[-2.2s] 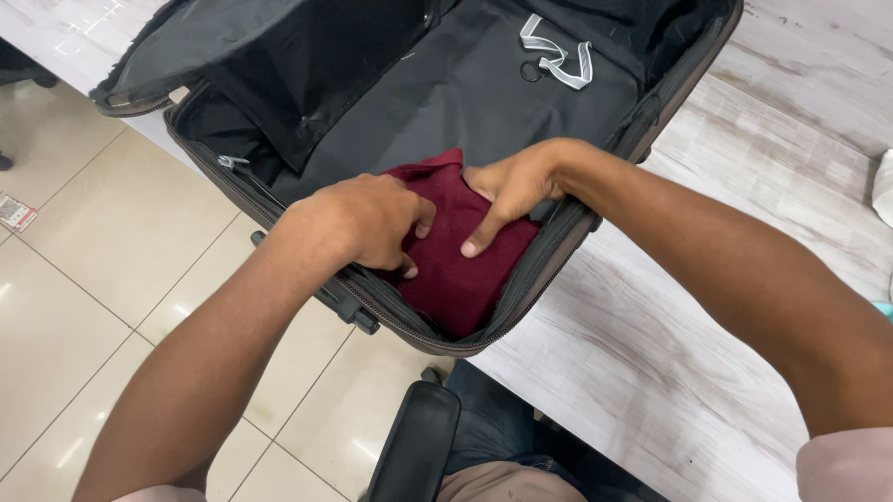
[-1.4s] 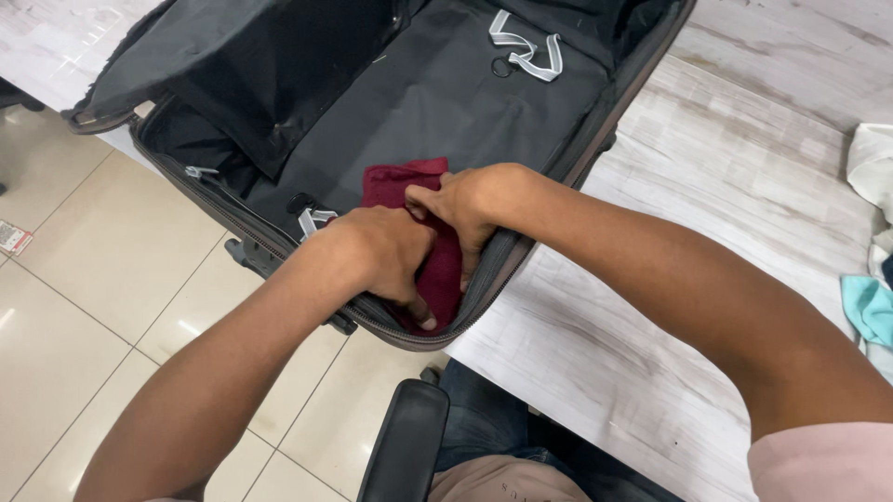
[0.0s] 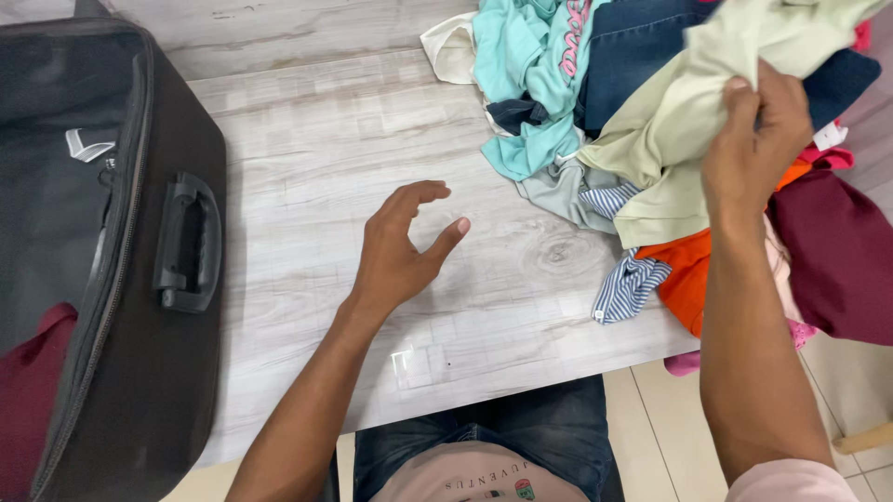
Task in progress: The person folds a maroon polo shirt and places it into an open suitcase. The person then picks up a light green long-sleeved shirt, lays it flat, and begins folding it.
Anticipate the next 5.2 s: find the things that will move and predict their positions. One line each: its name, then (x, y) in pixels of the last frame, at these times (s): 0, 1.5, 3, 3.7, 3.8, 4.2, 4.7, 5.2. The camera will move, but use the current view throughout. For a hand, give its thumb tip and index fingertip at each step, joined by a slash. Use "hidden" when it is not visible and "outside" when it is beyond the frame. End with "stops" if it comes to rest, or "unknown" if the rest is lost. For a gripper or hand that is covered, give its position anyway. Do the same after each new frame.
light green printed shirt: (705, 119) (387, 184) (440, 267) (420, 216) (408, 234) (422, 238) (383, 150) (480, 204)
left hand: (461, 224)/(444, 195) (459, 405)/(473, 350) (354, 235)/(314, 232) (373, 235)/(350, 234) (391, 270)/(367, 264) (388, 234)/(365, 180) (306, 157)/(199, 76) (348, 239)/(335, 220)
right hand: (722, 92)/(723, 67) (387, 39)/(367, 34) (466, 194)/(482, 150) (516, 121)/(530, 100) (493, 150)/(507, 125) (424, 262)/(444, 183) (523, 113)/(526, 109) (623, 107)/(616, 109)

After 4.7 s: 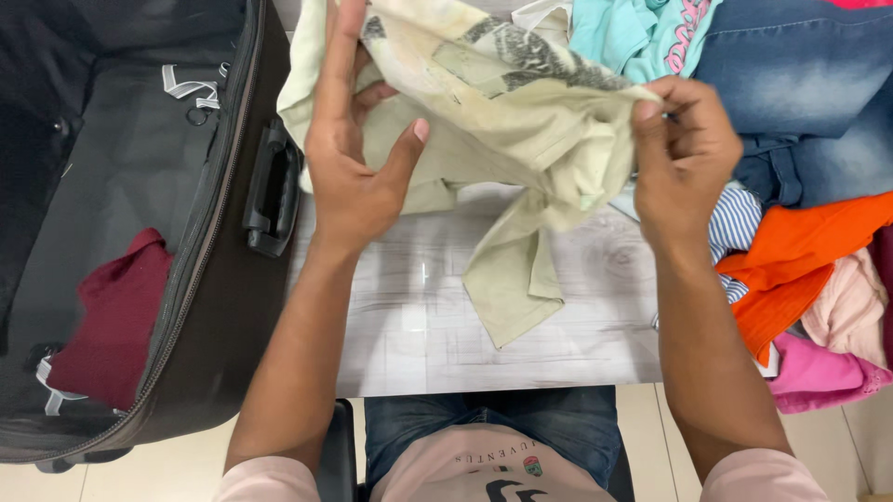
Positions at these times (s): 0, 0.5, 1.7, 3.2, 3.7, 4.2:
light green printed shirt: (495, 125) (562, 194) (499, 182) (494, 184) (483, 217) (470, 183)
left hand: (422, 122)/(350, 24) (417, 212)/(406, 191) (344, 141)/(346, 106) (354, 110)/(381, 101) (231, 120)/(258, 129) (370, 49)/(361, 48)
right hand: (640, 107)/(643, 102) (741, 114)/(729, 115) (624, 138)/(643, 133) (585, 157)/(593, 131) (716, 231)/(703, 195) (571, 77)/(601, 55)

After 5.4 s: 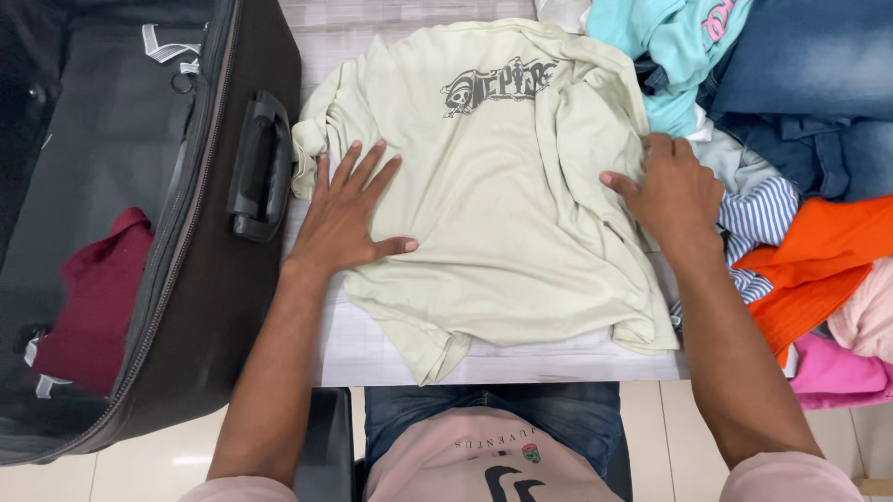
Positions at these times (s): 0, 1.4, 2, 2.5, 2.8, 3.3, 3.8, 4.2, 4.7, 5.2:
light green printed shirt: (491, 192) (510, 207) (520, 188) (505, 199) (487, 203) (500, 213) (503, 213) (507, 210) (502, 216) (495, 225)
left hand: (419, 252)/(393, 158) (606, 139)/(611, 95) (573, 21)/(549, 5) (603, 2)/(613, 66) (567, 20)/(565, 13) outside (508, 6)/outside (499, 1)/outside (530, 10)/outside (525, 54)/(533, 16)
right hand: (604, 178)/(650, 149) (722, 172)/(751, 125) (864, 74)/(887, 70) (637, 24)/outside (566, 150)/(591, 133) (645, 244)/(671, 232) (659, 246)/(690, 241) (700, 308)/(719, 277) (637, 369)/(625, 342) (587, 354)/(589, 317)

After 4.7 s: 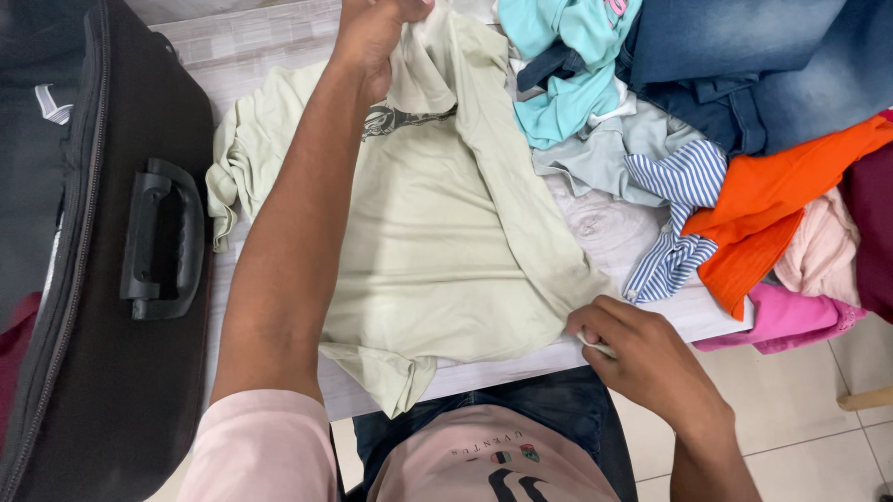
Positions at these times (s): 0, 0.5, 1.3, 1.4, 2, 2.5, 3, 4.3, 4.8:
light green printed shirt: (433, 223) (425, 234) (396, 226) (395, 225) (418, 226) (419, 225) (411, 228) (399, 220) (376, 192)
left hand: (425, 10)/outside (425, 56)/(426, 16) (373, 85)/(370, 107) (386, 97)/(398, 136) (440, 117)/(400, 102) (441, 148)/(416, 139) (447, 196)/(397, 165) (427, 285)/(372, 218) (425, 358)/(402, 270)
right hand: (587, 353)/(571, 329) (535, 347)/(534, 310) (421, 126)/(408, 108) (433, 119)/(418, 108) (482, 204)/(494, 191) (514, 187)/(531, 163) (463, 235)/(467, 199) (332, 144)/(325, 118) (270, 102)/(263, 52)

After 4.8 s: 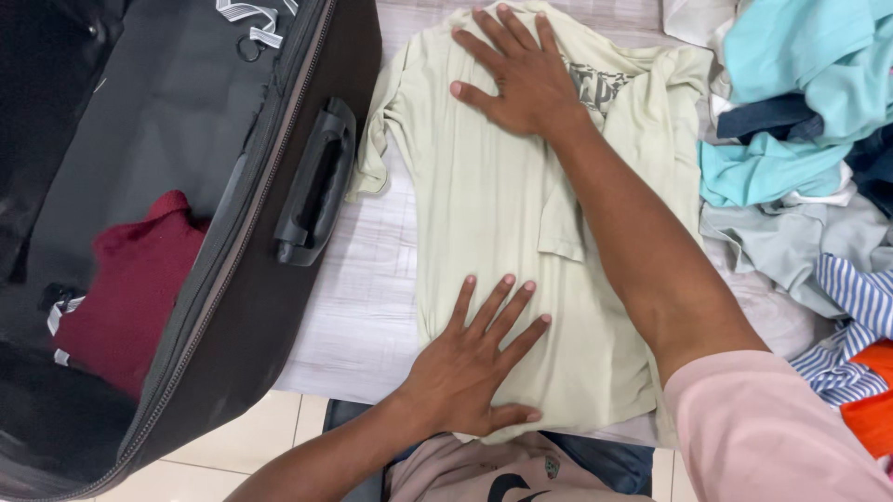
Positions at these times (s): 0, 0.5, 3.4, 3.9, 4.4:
light green printed shirt: (537, 223) (542, 220) (561, 238) (570, 229) (573, 232)
left hand: (539, 417)/(540, 315) (466, 296)/(450, 251) (432, 353)/(415, 350) (471, 387)/(450, 370) (478, 416)/(473, 399)
right hand: (453, 89)/(459, 30) (459, 87)/(457, 53) unknown

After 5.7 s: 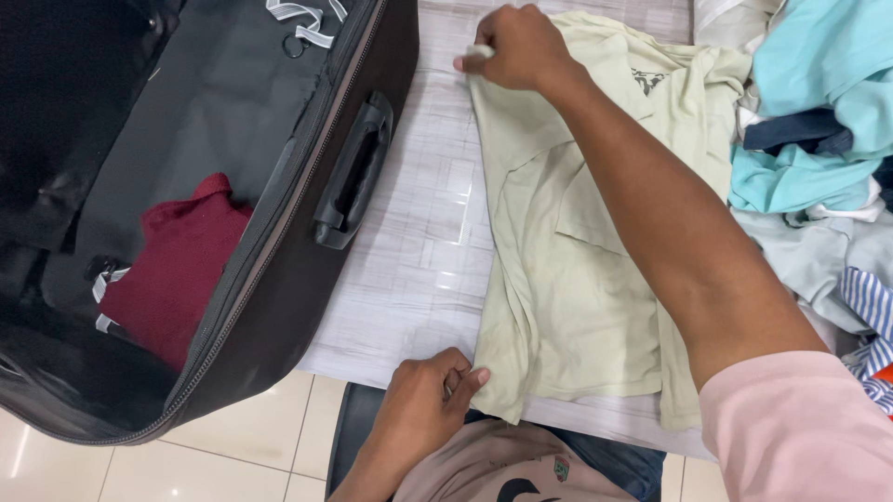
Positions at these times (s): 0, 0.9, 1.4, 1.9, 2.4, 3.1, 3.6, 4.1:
left hand: (485, 373)/(463, 388) (476, 368)/(444, 369) (470, 374)/(434, 352) (480, 372)/(437, 352) (489, 376)/(445, 356) (508, 106)/(509, 141) (541, 82)/(547, 93) (532, 89)/(545, 105)
right hand: (462, 64)/(487, 51) (530, 84)/(541, 40) outside/(623, 26) (627, 37)/(646, 19) (523, 236)/(516, 206) (600, 140)/(592, 121) (564, 222)/(562, 200) (552, 286)/(553, 259)

